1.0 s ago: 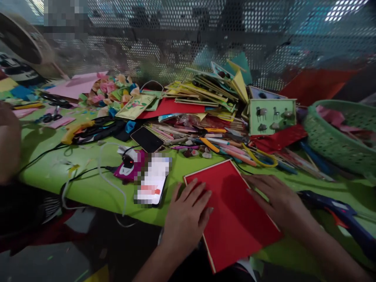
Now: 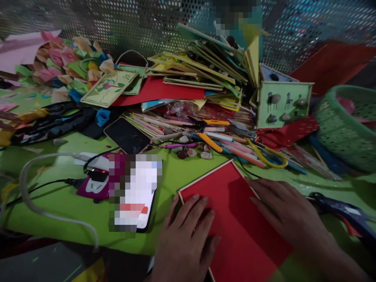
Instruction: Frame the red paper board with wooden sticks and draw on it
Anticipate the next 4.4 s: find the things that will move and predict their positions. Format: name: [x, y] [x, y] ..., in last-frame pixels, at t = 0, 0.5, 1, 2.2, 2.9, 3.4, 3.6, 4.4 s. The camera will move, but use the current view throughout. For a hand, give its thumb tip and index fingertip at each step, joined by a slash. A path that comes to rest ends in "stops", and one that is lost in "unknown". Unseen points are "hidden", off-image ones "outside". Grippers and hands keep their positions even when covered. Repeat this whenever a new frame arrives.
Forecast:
wooden sticks in clear red wrapper: hidden hidden hidden hidden [240, 117] [251, 114] [259, 121] [368, 214]
left hand: [209, 230]/[214, 213] [213, 230]/[217, 215] [206, 216]/[214, 199] [212, 203]/[212, 185] [211, 204]/[212, 186] [208, 201]/[212, 185] [202, 199]/[209, 176] [255, 228]/[250, 240]
right hand: [255, 200]/[245, 181] [255, 198]/[245, 179] [271, 193]/[260, 180] [261, 133]/[254, 131] [242, 123]/[244, 115] [269, 112]/[271, 112] unknown

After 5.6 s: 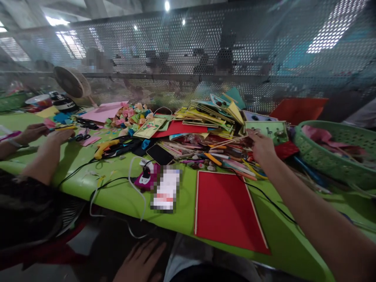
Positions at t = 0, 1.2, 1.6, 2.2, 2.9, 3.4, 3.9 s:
thin wooden stick: hidden [265, 236] [255, 236] [289, 232] [246, 235] [246, 242] [244, 240]
left hand: [150, 266]/[167, 245] [203, 234]/[204, 216] [204, 236]/[203, 218] [228, 228]/[229, 232] [204, 222]/[208, 219] [197, 225]/[201, 224] [197, 232]/[206, 229]
right hand: [248, 128]/[246, 126] [287, 239]/[284, 232] [279, 239]/[278, 237] [266, 228]/[267, 219] unknown

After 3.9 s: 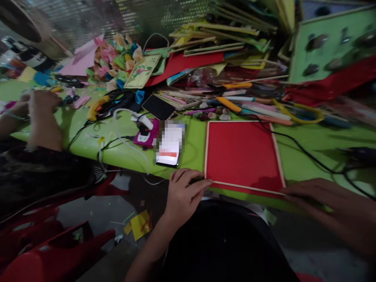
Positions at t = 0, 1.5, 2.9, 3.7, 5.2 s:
thin wooden stick: [256, 189] [274, 156] [243, 141] [230, 124] [224, 126]
orange-handled cutting pliers: [229, 95] [229, 95] [229, 95] [241, 78] [273, 112]
left hand: [202, 183]/[212, 181] [285, 158]/[289, 149] [279, 142]/[272, 149] [261, 106]/[270, 112] [249, 105]/[252, 111]
right hand: [296, 199]/[282, 191] [339, 164]/[329, 163] [271, 93]/[268, 96] [235, 90]/[236, 72] [268, 127]/[256, 109]

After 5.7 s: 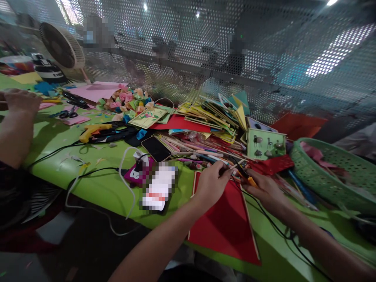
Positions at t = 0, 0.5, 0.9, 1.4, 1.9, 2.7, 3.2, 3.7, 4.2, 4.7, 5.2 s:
red paper board with stick frame: [222, 215] [222, 215] [222, 215] [222, 215] [222, 215] [222, 215] [222, 215] [222, 215] [222, 215] [222, 215] [226, 207]
thin wooden stick: [216, 179] [216, 181] [215, 178] [217, 172] [218, 168] [228, 229] [223, 243] [228, 243] [228, 243] [225, 244] [227, 237]
orange-handled cutting pliers: [246, 175] [248, 177] [247, 171] [236, 157] [222, 153] stops
left hand: [231, 170]/[231, 174] [234, 170]/[232, 178] [232, 171]/[233, 175] [227, 164]/[227, 171] [221, 165]/[222, 167] [206, 204]/[210, 204] [193, 223]/[198, 222] [194, 230]/[200, 230] [194, 231]/[203, 233] [192, 235]/[202, 236] [197, 234]/[208, 233]
right hand: [242, 183]/[237, 178] [242, 186]/[235, 172] [244, 183]/[238, 177] [229, 163]/[230, 149] [230, 152]/[221, 146] [263, 240]/[255, 233] [259, 258]/[249, 249] [267, 252]/[259, 244] [267, 252]/[259, 248] [258, 258]/[251, 238] [258, 247]/[249, 228]

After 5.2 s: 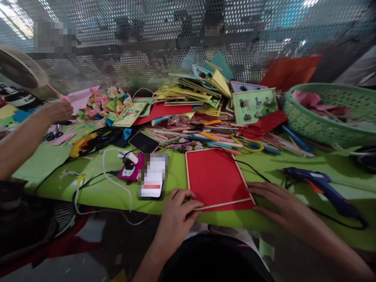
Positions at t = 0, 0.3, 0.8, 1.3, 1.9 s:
thin wooden stick: [223, 204] [225, 203] [228, 204] [201, 172] [204, 173]
dark blue hot glue gun: [314, 182] [314, 182] [316, 182] [352, 174] [326, 181]
left hand: [195, 209]/[203, 206] [198, 207]/[203, 208] [196, 203]/[198, 205] [181, 192]/[186, 190] [188, 192]/[193, 186]
right hand: [253, 206]/[245, 192] [262, 203]/[253, 188] [316, 190]/[330, 186] [335, 188]/outside [325, 203]/[328, 193]

